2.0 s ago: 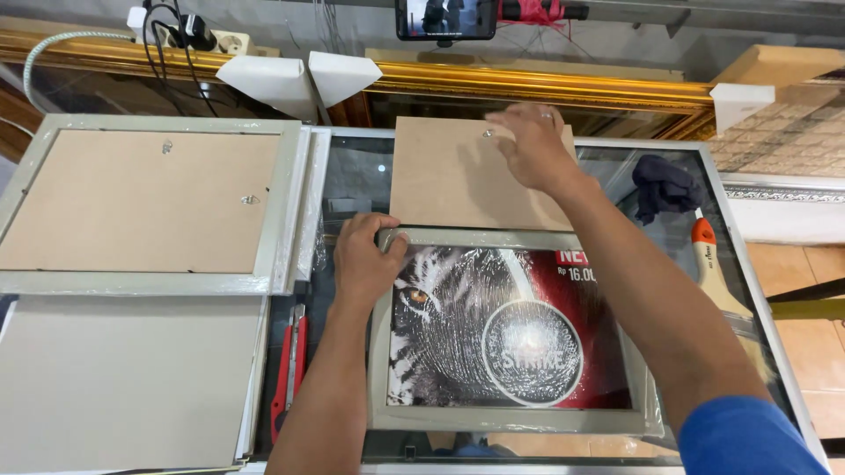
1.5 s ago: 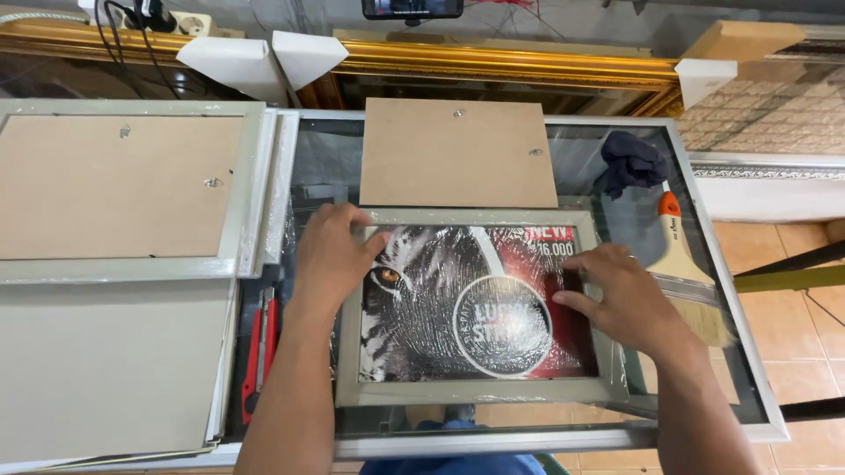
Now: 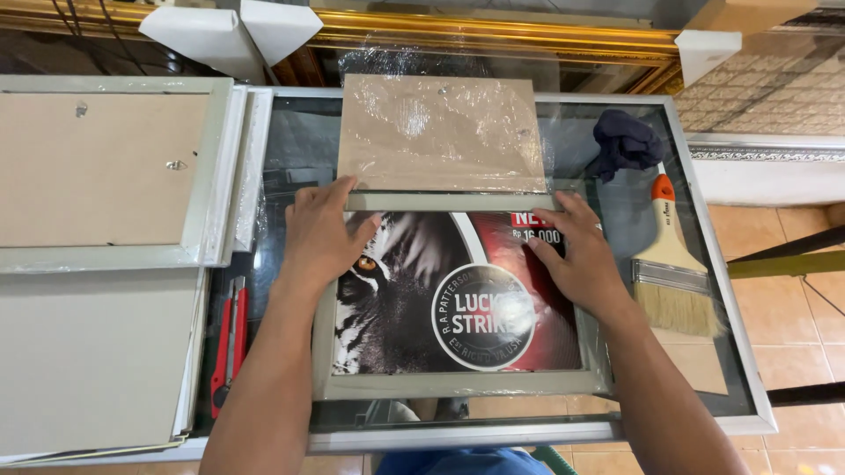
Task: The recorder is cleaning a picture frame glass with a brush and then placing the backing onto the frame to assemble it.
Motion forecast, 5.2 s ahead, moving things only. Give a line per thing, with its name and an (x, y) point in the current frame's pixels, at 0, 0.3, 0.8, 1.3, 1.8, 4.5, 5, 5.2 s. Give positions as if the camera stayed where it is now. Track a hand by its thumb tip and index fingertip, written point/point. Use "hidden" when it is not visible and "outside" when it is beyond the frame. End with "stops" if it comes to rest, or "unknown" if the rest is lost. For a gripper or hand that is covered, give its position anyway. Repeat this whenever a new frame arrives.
wide brush with orange-tipped handle: (671, 257) (671, 257) (671, 257) (671, 257) (671, 257) (671, 257) (645, 246) (618, 233)
left hand: (367, 219)/(354, 181) (375, 229)/(355, 184) (390, 243)/(358, 187) (390, 240)/(356, 184) (383, 246)/(356, 193) (354, 203)/(349, 186) (353, 200)/(353, 198) (353, 200)/(352, 200)
right hand: (530, 245)/(533, 213) (531, 249)/(534, 215) (525, 273)/(545, 245) (527, 257)/(535, 229) (641, 222)/(606, 207) (764, 311)/(780, 290) (636, 250)/(691, 234) (629, 235)/(689, 222)

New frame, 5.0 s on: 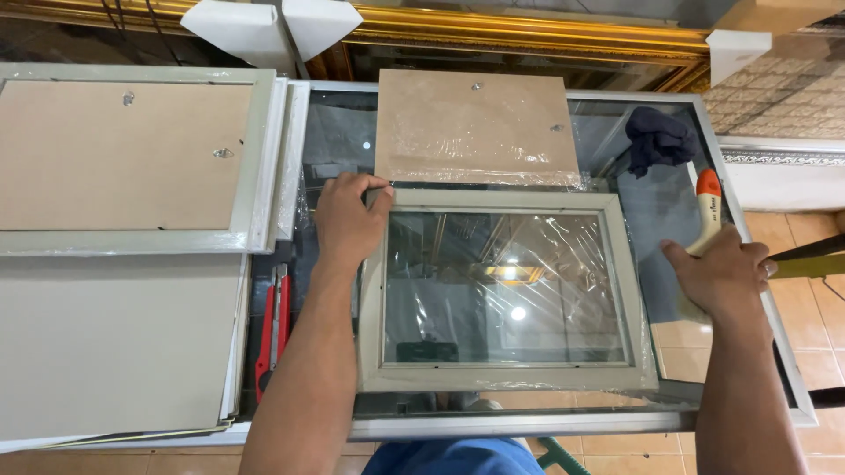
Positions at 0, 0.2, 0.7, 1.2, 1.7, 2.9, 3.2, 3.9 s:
wide brush with orange-tipped handle: (706, 240) (704, 223) (442, 234) (610, 203) (683, 228) (637, 238) (598, 214) (506, 364)
right hand: (668, 249)/(724, 234) (666, 233)/(729, 221) (422, 249)/(430, 227) (601, 221)/(599, 197) (676, 233)/(659, 225) (636, 247)/(619, 239) (581, 249)/(581, 224) (501, 374)/(476, 360)

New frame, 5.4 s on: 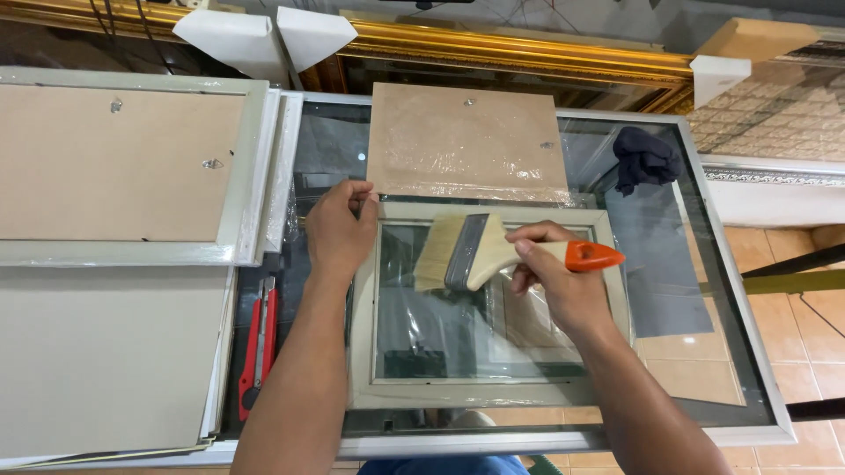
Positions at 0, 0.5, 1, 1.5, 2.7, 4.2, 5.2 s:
wide brush with orange-tipped handle: (504, 253) (668, 234) (530, 277) (455, 335) (613, 352) (452, 273) (505, 254)
right hand: (521, 249)/(511, 238) (677, 227)/(673, 215) (548, 280)/(535, 270) (486, 329)/(471, 318) (626, 376)/(621, 367) (462, 317)/(452, 294) (545, 247)/(535, 235)

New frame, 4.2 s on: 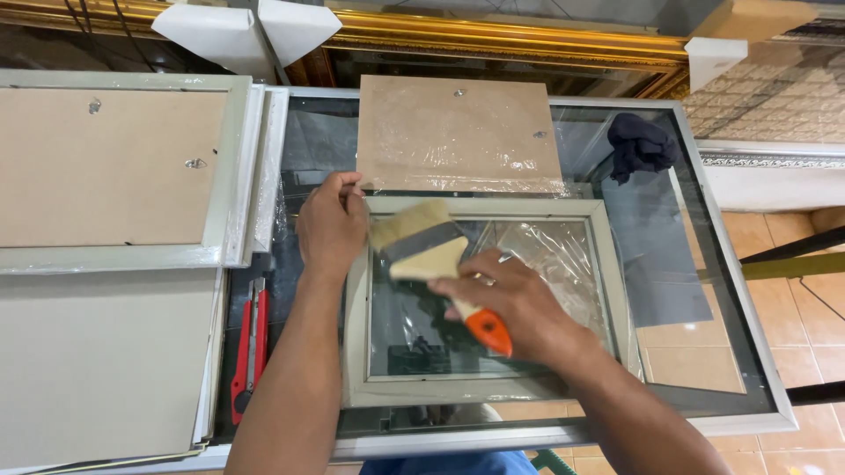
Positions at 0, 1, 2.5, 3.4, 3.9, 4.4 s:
wide brush with orange-tipped handle: (441, 270) (494, 250) (508, 252) (688, 253) (562, 283) (463, 305)
right hand: (452, 315)/(442, 292) (534, 242)/(524, 230) (552, 243)/(540, 232) (738, 227)/(729, 226) (597, 269)/(585, 264) (507, 281)/(498, 283)

